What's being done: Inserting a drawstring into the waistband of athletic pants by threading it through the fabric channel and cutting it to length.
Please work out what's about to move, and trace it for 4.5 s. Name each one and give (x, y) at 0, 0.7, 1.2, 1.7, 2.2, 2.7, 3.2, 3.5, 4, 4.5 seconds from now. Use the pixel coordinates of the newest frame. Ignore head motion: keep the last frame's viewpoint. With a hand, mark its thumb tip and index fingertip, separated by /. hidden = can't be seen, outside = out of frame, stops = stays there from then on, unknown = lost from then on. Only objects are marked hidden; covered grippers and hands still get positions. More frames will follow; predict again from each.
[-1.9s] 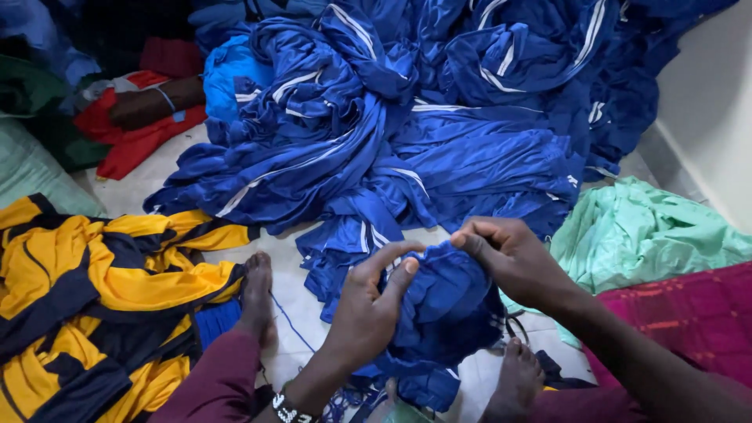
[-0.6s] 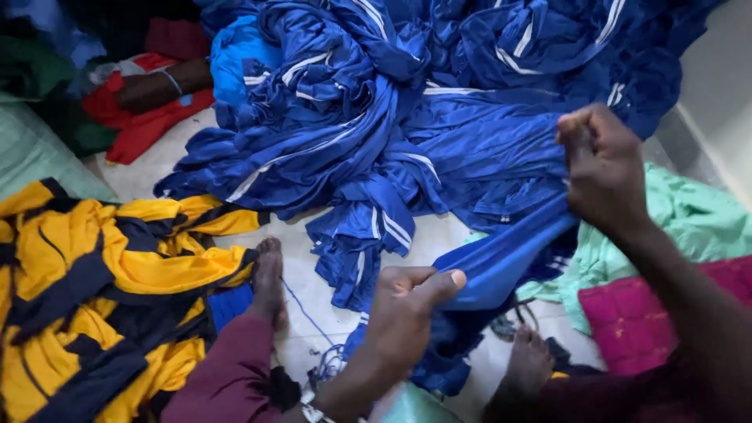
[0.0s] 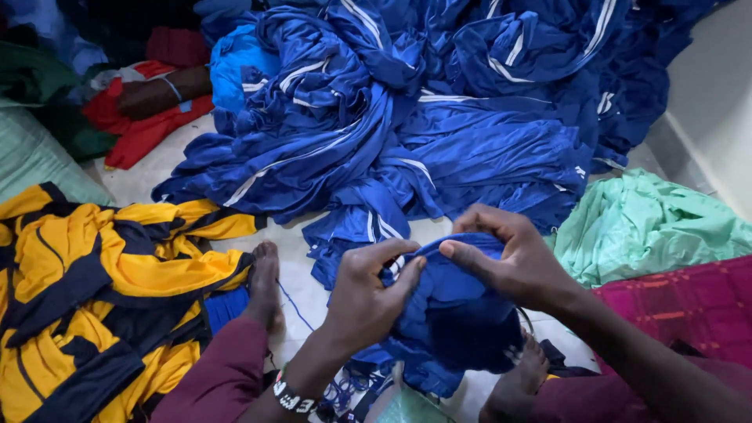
blue athletic pants with white stripes: (456, 303) (450, 314) (461, 284) (468, 319) (492, 308) (496, 296) (490, 301) (495, 288) (499, 296) (494, 306)
left hand: (426, 267)/(427, 253) (434, 265)/(436, 255) (402, 275)/(436, 248) (457, 278)/(456, 271) (475, 262)/(447, 299) (472, 264)/(469, 298) (472, 280)/(484, 265) (480, 274)/(476, 300) (458, 276)/(434, 313) (462, 289)/(445, 329)
right hand: (446, 256)/(452, 254) (435, 242)/(435, 237) (476, 225)/(483, 222) (444, 224)/(465, 243) (528, 209)/(474, 236) (523, 183)/(516, 201) (483, 202)/(508, 239) (502, 181)/(525, 222) (507, 183)/(541, 219) (500, 209)/(547, 241)

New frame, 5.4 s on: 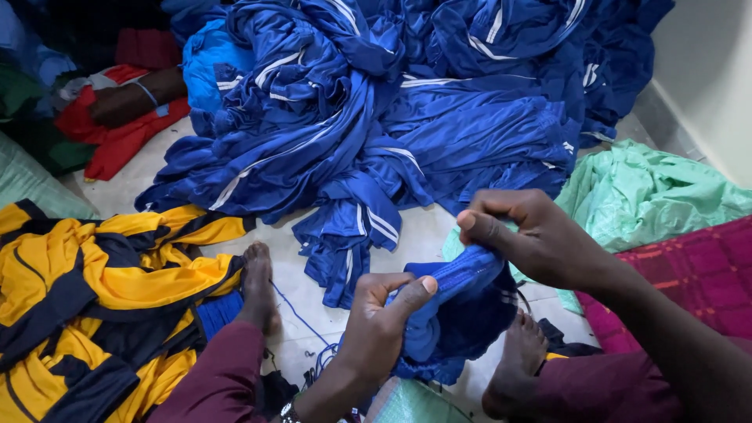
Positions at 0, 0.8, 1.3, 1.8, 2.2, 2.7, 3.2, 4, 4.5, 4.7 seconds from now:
blue athletic pants with white stripes: (461, 303) (428, 286) (425, 297) (412, 260) (420, 287) (420, 292) (414, 304) (431, 327) (426, 305) (422, 303)
left hand: (428, 281)/(432, 314) (410, 271)/(415, 292) (410, 274)/(409, 298) (398, 265)/(400, 285) (402, 267)/(407, 288) (414, 279)/(413, 299) (395, 272)/(404, 288) (417, 283)/(407, 269) (386, 271)/(395, 264) (384, 268)/(393, 262)
right hand: (465, 222)/(471, 251) (453, 256)/(450, 249) (438, 260)/(441, 252) (402, 351)/(405, 335) (433, 275)/(437, 242) (430, 267)/(439, 255) (426, 281)/(415, 217) (412, 279)/(399, 272) (427, 246)/(430, 231) (411, 275)/(402, 234)

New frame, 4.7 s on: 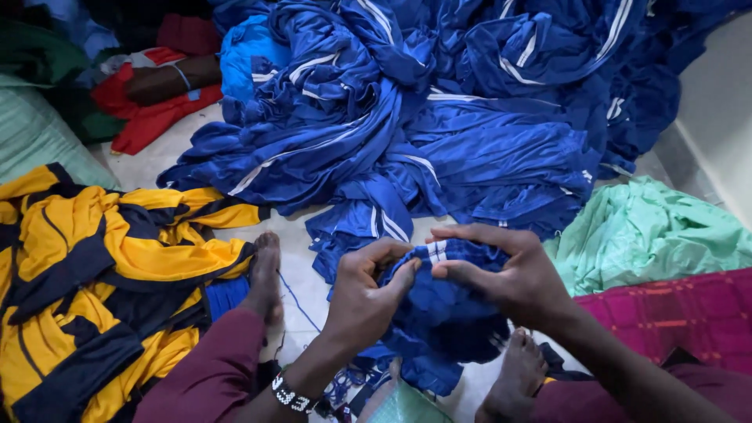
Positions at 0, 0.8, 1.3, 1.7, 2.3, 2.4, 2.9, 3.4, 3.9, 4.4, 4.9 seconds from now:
blue athletic pants with white stripes: (449, 305) (454, 313) (467, 323) (464, 330) (466, 302) (472, 299) (465, 305) (473, 315) (489, 285) (461, 297) (448, 271)
left hand: (415, 268)/(422, 264) (416, 279)/(418, 257) (452, 287)/(454, 292) (452, 278)/(448, 256) (440, 278)/(441, 309) (446, 281)/(453, 306) (443, 263)/(453, 242) (465, 261)/(431, 304) (464, 272)/(440, 325) (434, 251)/(415, 291) (410, 201)/(390, 245)
right hand: (441, 277)/(435, 238) (447, 269)/(440, 251) (465, 254)/(476, 259) (446, 250)/(451, 256) (500, 235)/(511, 246) (509, 230)/(518, 230) (474, 223)/(486, 244) (467, 217)/(483, 235) (502, 163)/(517, 172) (491, 201)/(495, 229) (489, 241)/(493, 218)

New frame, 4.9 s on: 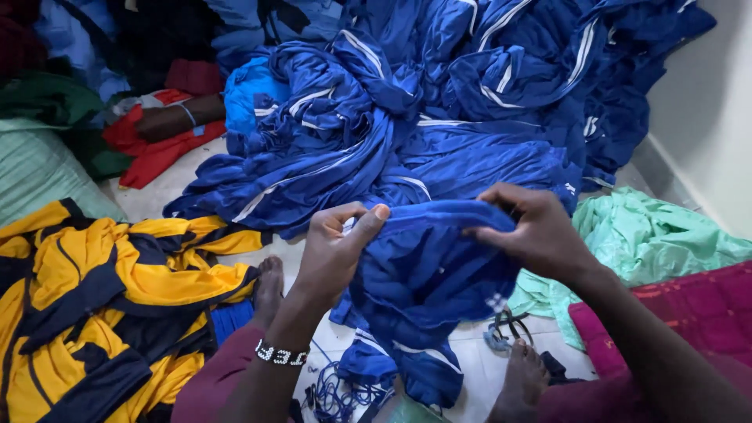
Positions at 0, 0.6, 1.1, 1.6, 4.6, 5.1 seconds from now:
blue athletic pants with white stripes: (429, 270) (443, 248) (368, 264) (408, 286) (346, 301) (308, 294)
left hand: (390, 209)/(375, 248) (361, 194)/(362, 183) (351, 196)/(356, 175) (375, 337)/(369, 332) (275, 222)/(272, 221) (214, 198)/(204, 200)
right hand: (465, 244)/(467, 223) (519, 198)/(524, 187) (386, 305)/(405, 278) (479, 258)/(467, 235) unknown

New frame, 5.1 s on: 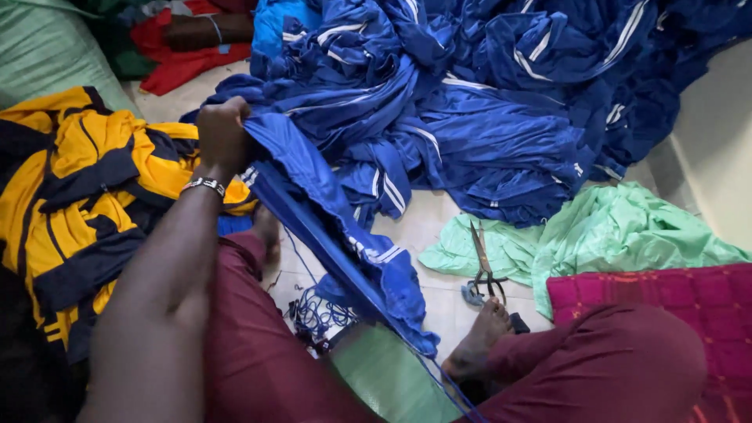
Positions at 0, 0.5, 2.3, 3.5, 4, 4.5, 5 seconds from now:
blue athletic pants with white stripes: (329, 223) (348, 217) (352, 272) (549, 297) (502, 287) (510, 297) (506, 274)
blue drawstring: hidden (471, 379) hidden (659, 215) (625, 233) (567, 215) (662, 185)
left hand: (259, 115)/(250, 115) (293, 109)/(293, 116) (238, 106)/(266, 116) (520, 318)/(489, 325) (449, 302)/(450, 257) (456, 296)/(477, 253) (387, 269)/(414, 257)

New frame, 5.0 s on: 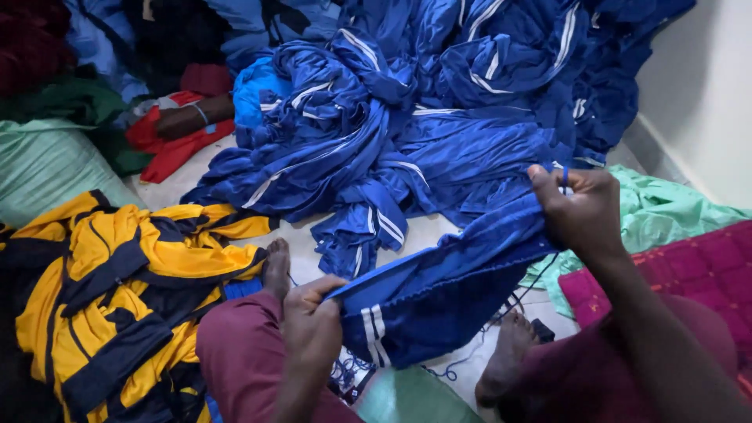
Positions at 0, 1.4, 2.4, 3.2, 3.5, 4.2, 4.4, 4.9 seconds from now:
blue athletic pants with white stripes: (447, 288) (445, 310) (425, 316) (429, 318) (423, 326) (412, 345) (420, 346) (423, 344)
blue drawstring: (565, 179) hidden (532, 316) (532, 316) hidden hidden hidden hidden
left hand: (337, 304)/(362, 287) (349, 367)/(374, 371) (383, 295)/(404, 290) (397, 297)/(407, 286) (392, 301)/(400, 293) (371, 302)/(383, 295) (378, 301)/(390, 292) (389, 306)/(398, 292)
right hand: (535, 173)/(551, 215) (536, 211)/(531, 195) (514, 246)/(528, 227) (461, 250)/(482, 252) (454, 251)/(462, 235) (436, 298)/(438, 305) (441, 288)/(446, 290) (443, 288)/(454, 280)

